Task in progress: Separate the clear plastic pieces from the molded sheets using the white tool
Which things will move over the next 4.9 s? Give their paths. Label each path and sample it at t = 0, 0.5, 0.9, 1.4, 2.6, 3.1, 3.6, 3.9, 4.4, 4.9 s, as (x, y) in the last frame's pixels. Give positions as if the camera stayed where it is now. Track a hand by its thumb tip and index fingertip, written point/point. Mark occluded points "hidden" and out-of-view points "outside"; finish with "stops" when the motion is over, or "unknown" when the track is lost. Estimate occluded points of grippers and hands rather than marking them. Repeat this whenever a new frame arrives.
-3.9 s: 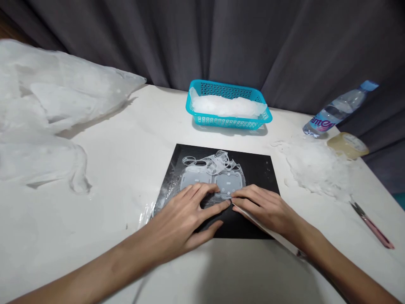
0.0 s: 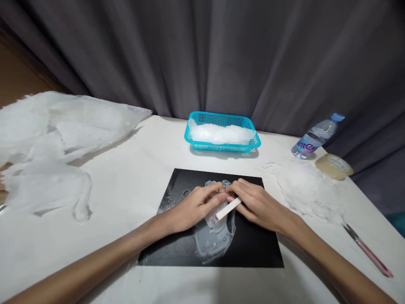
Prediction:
white flat tool: (228, 209) (256, 209) (251, 205) (236, 214) (246, 229) (238, 226) (242, 211) (251, 217) (247, 220) (247, 238)
clear square plastic piece: (215, 215) (213, 197) (218, 205) (218, 211) (202, 190) (208, 194) (206, 193) (210, 199) (217, 207) (215, 204)
clear square plastic piece: (212, 241) (220, 211) (229, 227) (225, 234) (228, 231) (234, 239) (227, 217) (228, 220) (228, 226) (227, 227)
stringy plastic sheet trim: (228, 187) (237, 204) (238, 198) (236, 224) (224, 201) (226, 204) (232, 188) (233, 185) (228, 183) (229, 184)
left hand: (228, 195)/(224, 206) (217, 180)/(212, 190) (215, 186)/(208, 195) (214, 203)/(223, 200) (210, 171)/(205, 176) (214, 183)/(209, 179) (214, 181)/(208, 178) (215, 183)/(212, 184) (221, 201)/(225, 200) (218, 201)/(221, 199)
right hand: (231, 201)/(228, 201) (255, 203)/(260, 209) (245, 200)/(235, 181) (238, 209)/(231, 209) (245, 208)/(241, 213) (234, 213)/(236, 215) (237, 196)/(237, 176) (240, 201)/(236, 192) (238, 200)/(234, 205) (242, 209)/(233, 214)

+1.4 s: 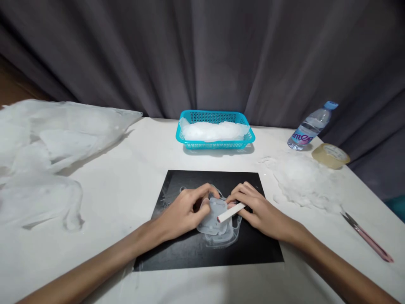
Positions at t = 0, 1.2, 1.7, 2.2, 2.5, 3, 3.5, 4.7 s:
white flat tool: (232, 212) (241, 227) (234, 225) (238, 209) (247, 214) (243, 218) (244, 236) (227, 257)
clear square plastic piece: (214, 211) (193, 191) (199, 195) (197, 194) (201, 200) (210, 207) (206, 205) (181, 189)
clear square plastic piece: (221, 234) (224, 231) (231, 238) (224, 216) (223, 219) (224, 225) (224, 225) (217, 216)
stringy plastic sheet trim: (233, 222) (218, 200) (221, 203) (226, 186) (226, 184) (221, 181) (223, 182) (227, 192)
left hand: (209, 203)/(218, 199) (200, 171)/(197, 177) (205, 183)/(201, 179) (205, 181)/(200, 178) (206, 183)/(205, 184) (213, 201)/(219, 200) (209, 201)/(214, 199) (178, 163)/(199, 175)
right hand: (234, 207)/(226, 208) (240, 206)/(237, 211) (230, 211)/(232, 213) (232, 194)/(231, 173) (235, 199)/(230, 190) (233, 198)/(229, 204) (237, 207)/(228, 213) (215, 232)/(218, 236)

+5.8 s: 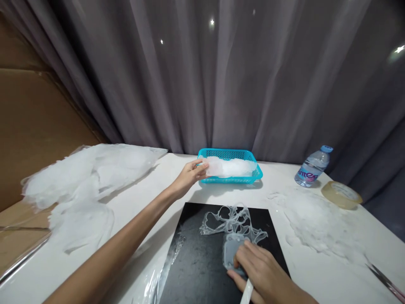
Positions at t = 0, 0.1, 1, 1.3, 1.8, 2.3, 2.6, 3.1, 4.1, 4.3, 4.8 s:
white flat tool: (247, 292) (248, 291) (304, 263) (297, 269) (285, 269) (270, 277) (270, 274) (271, 281) (272, 296) (276, 299) (270, 283)
clear square plastic piece: (234, 251) (233, 250) (244, 252) (238, 246) (233, 235) (230, 237) stops
stringy plastic sheet trim: (234, 223) (234, 222) (242, 219) (240, 217) (235, 214) stops
left hand: (214, 163)/(212, 166) (214, 162)/(212, 168) (237, 251)/(239, 250) (230, 261)/(238, 238) (223, 273)/(234, 254) (222, 276)/(231, 259) (223, 278)/(232, 262) (231, 290)/(232, 261) (231, 283)/(232, 259) (230, 282)/(231, 259) (228, 278)/(232, 261)
right hand: (235, 267)/(238, 272) (235, 266)/(237, 271) (295, 252)/(255, 248) (253, 261)/(261, 273) (250, 243)/(246, 241) (240, 265)/(236, 266) (239, 261)/(236, 262) (239, 263)/(235, 262) (240, 262)/(239, 267) (243, 263)/(242, 271) (239, 266)/(237, 264)

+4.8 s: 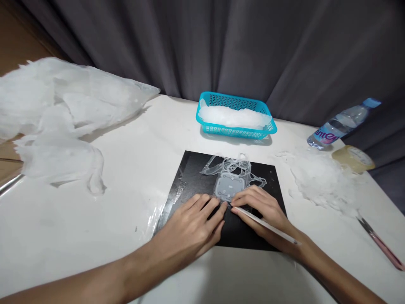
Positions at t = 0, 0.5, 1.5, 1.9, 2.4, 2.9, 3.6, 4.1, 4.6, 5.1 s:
white flat tool: (266, 225) (265, 238) (261, 246) (292, 200) (295, 230) (272, 243) (244, 244) (262, 230) (245, 238) (241, 250)
clear square plastic piece: (230, 187) (230, 187) (227, 186) (249, 173) (230, 190) (226, 205) (215, 206) (204, 180) (205, 200) (210, 210)
stringy plastic sheet trim: (235, 168) (235, 167) (235, 168) (232, 167) (238, 171) (229, 174) (230, 176) (233, 183) (226, 172) (229, 177)
left hand: (224, 219)/(228, 206) (224, 220)/(228, 207) (230, 204)/(224, 216) (220, 210)/(222, 215) (227, 204)/(231, 182) (230, 199)/(229, 202) (225, 191)/(213, 203) (201, 168)/(197, 173) (222, 196)/(217, 192) (220, 197)/(216, 200)
right hand: (235, 210)/(234, 209) (239, 209)/(236, 213) (236, 214)/(229, 212) (269, 179)/(264, 178) (248, 208)/(250, 211) (252, 205)/(245, 201) (239, 208)/(236, 210) (252, 199)/(252, 200) (227, 211)/(221, 192) (230, 214)/(231, 223)

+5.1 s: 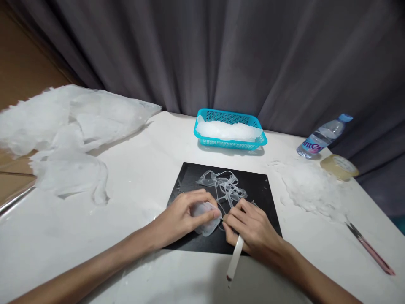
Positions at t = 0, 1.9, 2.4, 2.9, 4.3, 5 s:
white flat tool: (235, 256) hidden (259, 238) (257, 226) (245, 223) (244, 227)
clear square plastic piece: (206, 218) (211, 204) (214, 205) (218, 211) (212, 179) hidden
left hand: (215, 205)/(212, 209) (209, 188)/(208, 192) (211, 192)/(225, 196) (217, 200)/(228, 201) (174, 148)/(214, 161) (180, 121)/(178, 117)
right hand: (225, 222)/(227, 230) (358, 173)/(354, 163) (244, 210)/(242, 199) (246, 198)/(242, 202) (240, 199)/(238, 205) (243, 202)/(240, 209)

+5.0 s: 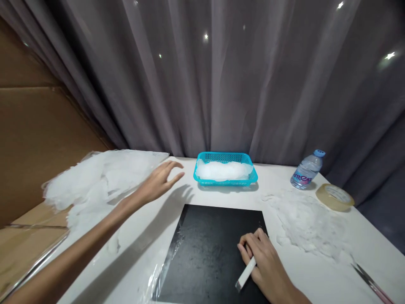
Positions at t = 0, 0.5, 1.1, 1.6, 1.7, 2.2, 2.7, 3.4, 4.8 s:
white flat tool: (246, 274) (247, 274) (246, 273) (246, 270) (246, 271) (247, 272) (245, 275) (247, 279) (189, 247)
translucent molded plastic sheet: hidden hidden (84, 200) (91, 193) (90, 193) (94, 198) (103, 188) (142, 168) (185, 248)
left hand: (187, 174)/(186, 168) (118, 199)/(97, 206) (109, 192)/(86, 205) (101, 180)/(96, 173) (99, 180)/(94, 174) (110, 178)/(106, 176) (120, 161)/(117, 154) (130, 134)/(132, 145) (180, 237)/(181, 230)
right hand: (244, 245)/(242, 253) (241, 247)/(244, 255) (239, 248)/(243, 256) (240, 248)/(244, 256) (240, 248)/(244, 256) (240, 248)/(244, 256) (242, 249)/(244, 257) (241, 249)/(245, 258) (187, 234)/(177, 230)

